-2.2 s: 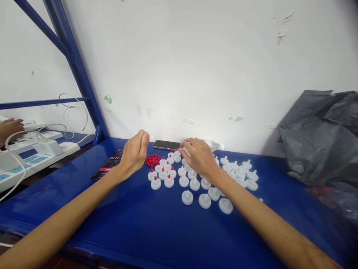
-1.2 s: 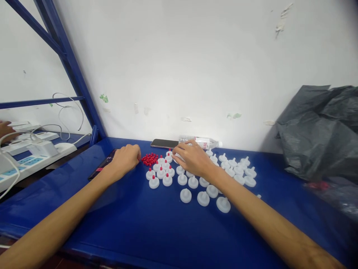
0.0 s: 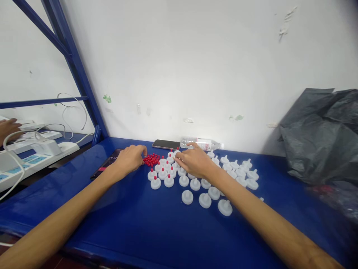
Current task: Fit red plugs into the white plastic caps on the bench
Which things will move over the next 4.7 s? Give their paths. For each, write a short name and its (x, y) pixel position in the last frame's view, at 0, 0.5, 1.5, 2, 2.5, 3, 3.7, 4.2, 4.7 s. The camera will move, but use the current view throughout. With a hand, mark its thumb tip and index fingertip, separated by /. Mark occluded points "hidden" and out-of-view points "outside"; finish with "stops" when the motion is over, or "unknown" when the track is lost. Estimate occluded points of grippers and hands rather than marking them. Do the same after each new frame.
white plastic cap: (172, 173) (172, 173) (174, 158) (172, 152) (169, 156) (189, 143) (180, 160) (176, 171) (175, 173)
small red plug: (172, 168) (172, 168) (171, 157) hidden hidden hidden hidden hidden hidden
left hand: (140, 161)/(145, 158) (138, 161)/(144, 158) (154, 145)/(158, 144) (167, 154)/(164, 159) (164, 152)/(158, 162) (147, 140)/(146, 150) (146, 149)/(150, 150) (142, 152)/(148, 155) (135, 160)/(141, 162)
right hand: (175, 158)/(177, 168) (175, 158)/(181, 170) (173, 159)/(171, 163) (170, 156)/(164, 153) (168, 158)/(163, 154) (187, 143)/(185, 141) (176, 160)/(174, 166) (175, 170)/(170, 176) (175, 173)/(169, 177)

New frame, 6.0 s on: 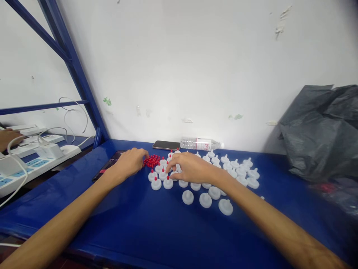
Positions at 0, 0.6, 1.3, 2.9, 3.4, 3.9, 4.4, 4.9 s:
white plastic cap: (168, 184) (167, 184) (170, 156) (168, 191) stops
white plastic cap: (177, 157) (177, 157) (177, 157) (177, 157) (177, 157) (176, 157) (175, 156) (171, 148)
small red plug: (168, 178) (167, 178) (166, 152) hidden hidden hidden hidden hidden
right hand: (171, 176)/(165, 179) (167, 177)/(167, 183) (167, 157)/(163, 151) unknown

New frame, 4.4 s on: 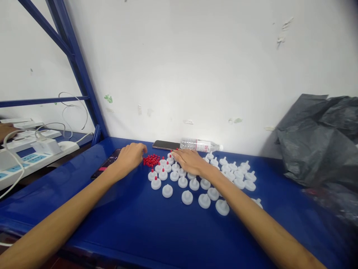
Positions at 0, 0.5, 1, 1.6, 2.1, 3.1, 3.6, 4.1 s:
white plastic cap: (175, 156) (172, 149) (165, 155) (166, 151) (199, 138) (193, 157) (191, 161) (191, 160)
left hand: (138, 153)/(144, 154) (151, 147)/(157, 146) (169, 144)/(164, 153) (160, 148)/(159, 155) (154, 140)/(149, 156) (154, 154)/(159, 154) (152, 154)/(158, 154) (152, 153)/(156, 156)
right hand: (172, 154)/(171, 156) (170, 148)/(168, 150) (162, 157)/(157, 156) (165, 156)/(165, 154) (196, 135)/(189, 135) (190, 153)/(189, 158) (190, 157)/(189, 161) (190, 156)/(187, 160)

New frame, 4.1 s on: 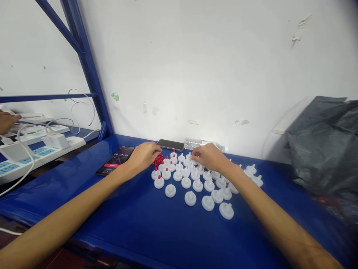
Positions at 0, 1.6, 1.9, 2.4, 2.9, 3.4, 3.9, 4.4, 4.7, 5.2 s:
white plastic cap: (174, 160) (174, 160) (174, 160) (173, 158) (173, 156) (172, 154) (167, 151) (188, 146) (183, 153) (179, 161)
left hand: (155, 152)/(160, 155) (157, 153)/(162, 158) (159, 153)/(163, 157) (160, 149)/(164, 151) (170, 153)/(167, 155) (167, 156)/(168, 158) (164, 148)/(156, 160) (157, 144)/(150, 151) (160, 146)/(164, 146) (156, 145)/(160, 145)
right hand: (193, 157)/(191, 160) (189, 152)/(186, 155) (178, 160)/(170, 160) (174, 158)/(167, 157) (174, 155)/(166, 160) (171, 157)/(168, 165) (170, 153)/(160, 157) (187, 145)/(183, 143) (180, 150)/(180, 151) (181, 155)/(176, 156)

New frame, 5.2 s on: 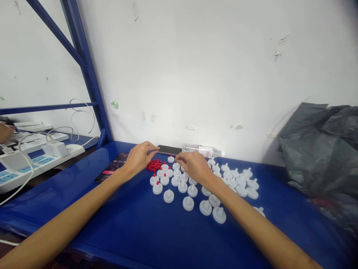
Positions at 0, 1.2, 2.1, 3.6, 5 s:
white plastic cap: (171, 159) (169, 161) (172, 156) (163, 152) (170, 150)
right hand: (179, 160)/(174, 162) (166, 159)/(166, 161) (170, 153)/(170, 156) (164, 152)/(160, 148) (176, 152)/(170, 155)

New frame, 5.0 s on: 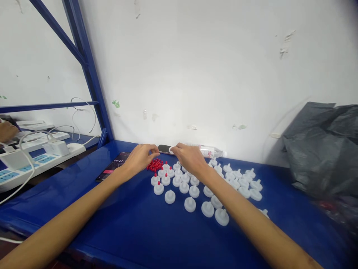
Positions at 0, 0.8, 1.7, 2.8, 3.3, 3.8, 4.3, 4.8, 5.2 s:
white plastic cap: (172, 150) (172, 162) hidden hidden hidden (172, 162) (172, 162) hidden hidden
white plastic cap: (166, 167) (166, 167) (166, 165) (167, 154) (161, 151) (191, 140) (176, 154) (168, 162) (168, 165)
left hand: (158, 154)/(159, 157) (147, 170)/(149, 172) (157, 159)/(156, 164) (161, 151)/(160, 160) (158, 144)/(149, 159) (158, 148)/(149, 162) (150, 150)/(151, 153) (143, 161)/(146, 161) (141, 162)/(145, 162)
right hand: (178, 151)/(172, 155) (173, 157)/(171, 157) (162, 160)/(172, 172) (164, 156)/(162, 157) (162, 148)/(156, 154) (187, 138)/(184, 139) (172, 150)/(171, 153) (168, 159)/(165, 161) (167, 162)/(162, 166)

